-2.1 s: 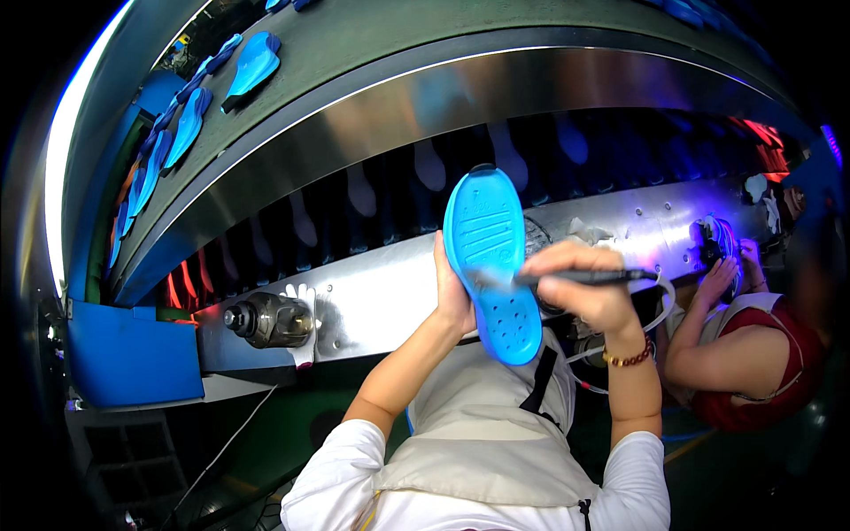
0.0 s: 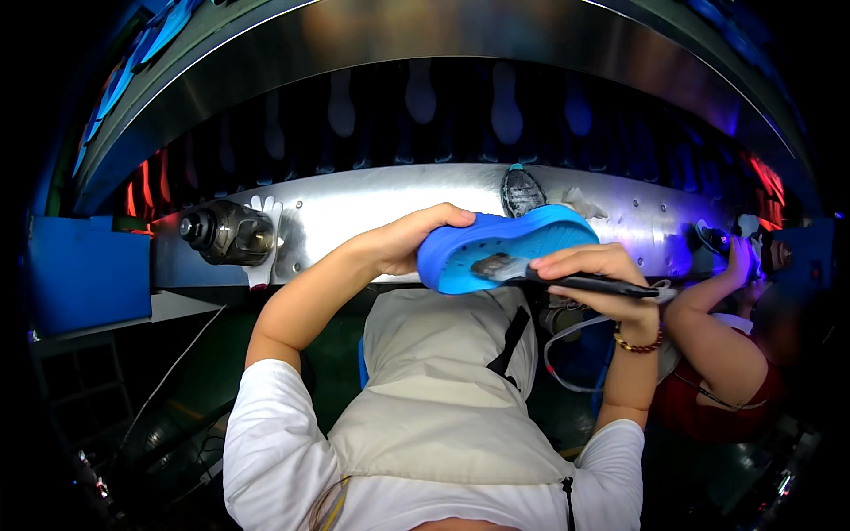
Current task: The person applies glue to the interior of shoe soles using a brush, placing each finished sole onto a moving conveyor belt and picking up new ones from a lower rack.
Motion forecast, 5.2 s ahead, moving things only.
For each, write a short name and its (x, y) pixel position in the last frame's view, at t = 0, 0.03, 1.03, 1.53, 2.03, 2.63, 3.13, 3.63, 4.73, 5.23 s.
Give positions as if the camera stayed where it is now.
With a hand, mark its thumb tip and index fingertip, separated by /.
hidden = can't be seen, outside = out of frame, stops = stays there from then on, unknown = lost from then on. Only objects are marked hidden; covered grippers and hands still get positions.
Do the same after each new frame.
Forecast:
black-handled glue brush: (564, 279) (559, 282) (528, 302) (527, 317) (538, 277) (522, 329) (534, 309) (548, 279) (535, 195) (524, 241)
blue shoe sole: (507, 248) (503, 246) (449, 212) (437, 195) (479, 149) (503, 167) (504, 263) (494, 232) (482, 198) (480, 187)
left hand: (472, 212)/(494, 235) (465, 211)/(488, 233) (382, 168)/(462, 164) (359, 151)/(456, 141) (412, 171)/(475, 159) (438, 159)/(497, 166) (484, 227)/(495, 246) (468, 207)/(487, 223) (459, 184)/(477, 190) (436, 171)/(469, 184)
right hand: (555, 292)/(547, 273) (555, 298)/(546, 280) (509, 297)/(504, 284) (513, 316)/(508, 301) (519, 297)/(520, 278) (498, 329)/(493, 313) (532, 318)/(516, 305) (528, 286)/(523, 269) (525, 184)/(529, 175) (532, 242)/(514, 234)

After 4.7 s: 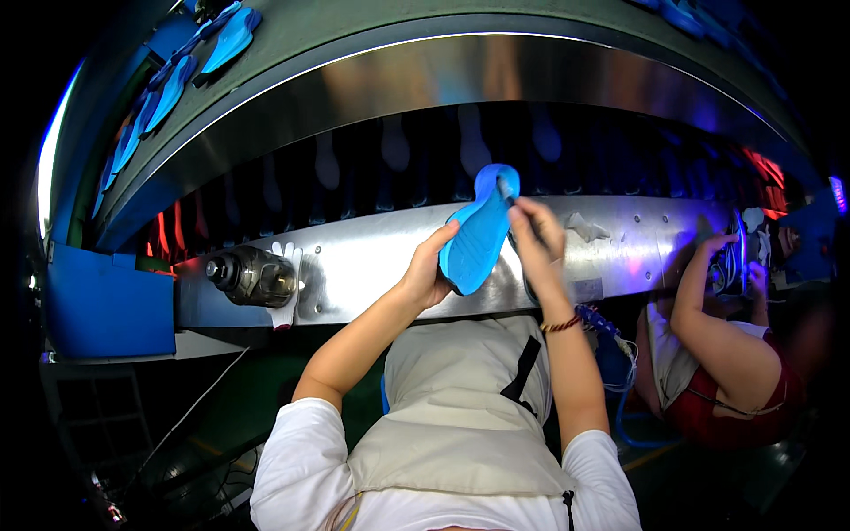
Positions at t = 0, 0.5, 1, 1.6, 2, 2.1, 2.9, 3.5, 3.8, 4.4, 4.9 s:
black-handled glue brush: (527, 222) (518, 265) (615, 262) (603, 259) (598, 258) (598, 259) (600, 274) (599, 276) (609, 277) (574, 260) (559, 238)
blue shoe sole: (481, 231) (477, 221) (335, 33) outside stops
blue shoe sole: hidden hidden hidden outside outside outside outside (447, 7) (417, 84) (514, 275) (519, 280)
left hand: (456, 220)/(476, 224) (434, 209)/(467, 219) (245, 52)/(334, 12) unknown
right hand: (516, 213)/(520, 204) (525, 264)/(508, 260) (653, 260)/(622, 251) (636, 263)/(609, 248) (632, 262)/(605, 250) (631, 261)/(603, 250) (607, 271)/(595, 256) (587, 268)/(583, 253) (600, 271)/(599, 255) (572, 263)/(568, 248) (545, 238)/(544, 228)

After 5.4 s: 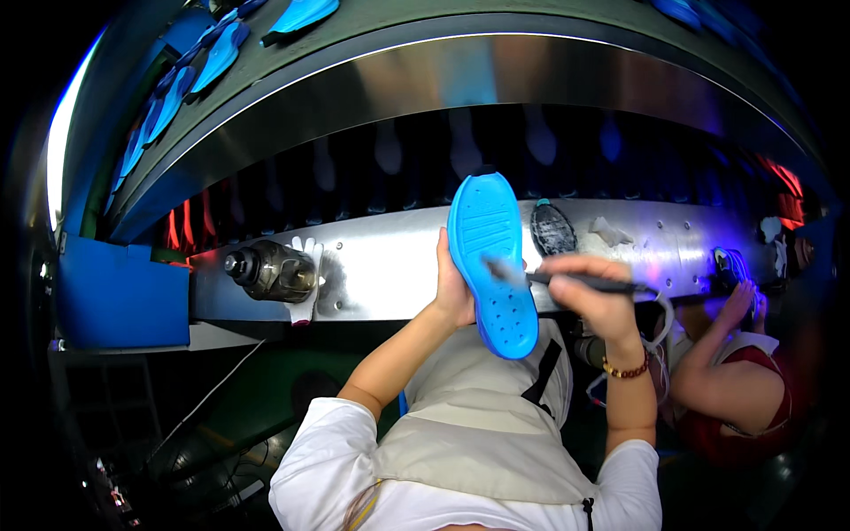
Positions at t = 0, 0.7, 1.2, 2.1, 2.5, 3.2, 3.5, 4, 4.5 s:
black-handled glue brush: (564, 279) (549, 310) (565, 305) (557, 364) (572, 324) (561, 278) (532, 361) (547, 335) (543, 334)
blue shoe sole: (491, 265) (465, 229) (450, 208) (547, 292) (516, 294) (486, 257) (469, 248) (458, 226) (498, 192)
left hand: (442, 228)/(512, 233) (396, 218)/(489, 201) (367, 209)/(472, 180) (506, 267)/(530, 280) (488, 264)/(505, 282) (428, 210)/(501, 209) (409, 212)/(486, 206) (384, 191)/(473, 175) (433, 217)/(490, 200)
right hand: (549, 289)/(544, 273) (539, 313)/(540, 293) (550, 321)/(550, 304) (546, 371)/(536, 358) (566, 341)/(559, 325) (545, 283)/(545, 267) (523, 348)/(520, 340) (541, 335)/(536, 319) (537, 332)/(537, 313)

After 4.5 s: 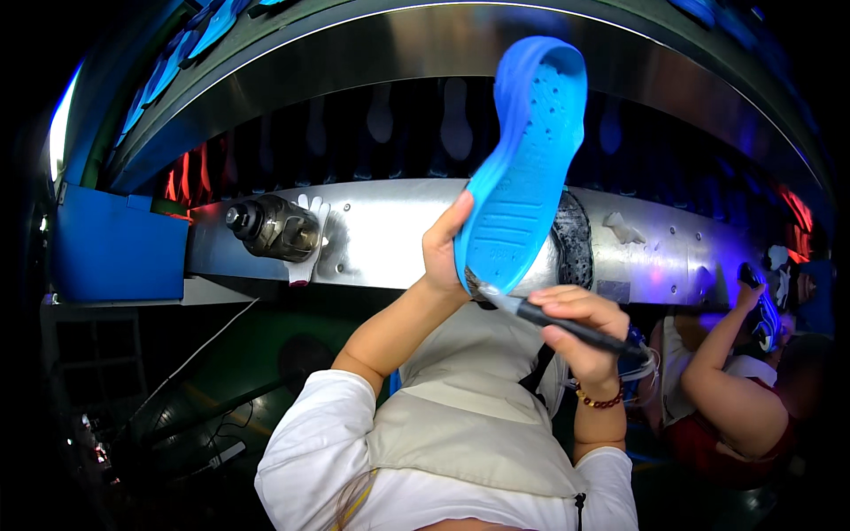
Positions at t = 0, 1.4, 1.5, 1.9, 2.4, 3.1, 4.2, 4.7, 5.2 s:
black-handled glue brush: (555, 321) (589, 313) (601, 314) (630, 230) (630, 287) (634, 288) (608, 236) (582, 317) (602, 288)
blue shoe sole: (523, 170) (525, 273) (522, 263) (538, 238) outside outside stops
blue shoe sole: hidden hidden hidden hidden outside outside (549, 275) (516, 249) (544, 249)
left hand: (455, 187)/(514, 177) (518, 241)/(528, 260) (507, 230)/(524, 247) (499, 208)/(538, 222) outside outside (501, 223)/(580, 252) (467, 204)/(538, 226) (488, 191)/(567, 208)
right hand: (549, 318)/(552, 299) (584, 321)/(575, 303) (591, 322)/(581, 302) (620, 231)/(618, 216) (651, 297)/(638, 273) (658, 298)/(638, 276) (603, 234)/(600, 221) (564, 320)/(562, 304) (584, 296)/(583, 275)

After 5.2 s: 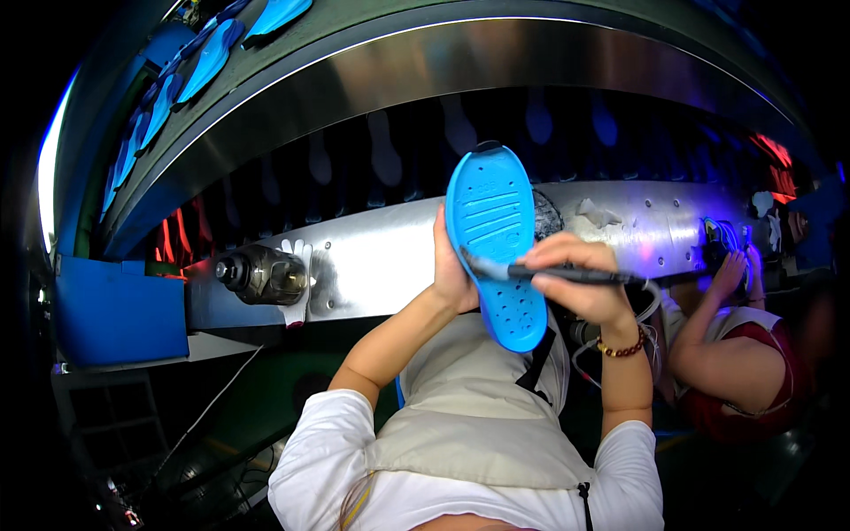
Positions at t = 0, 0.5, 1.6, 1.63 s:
black-handled glue brush: (551, 272) (568, 273) (559, 322) (569, 326)
blue shoe sole: (495, 247) (448, 201) (554, 249) (551, 253)
left hand: (433, 206)/(511, 204) (374, 193)/(474, 166) (495, 223)/(526, 241) (495, 227)/(525, 245)
right hand: (536, 284)/(530, 264) (552, 285)/(549, 263) (549, 335)/(537, 320) (555, 335)/(543, 321)

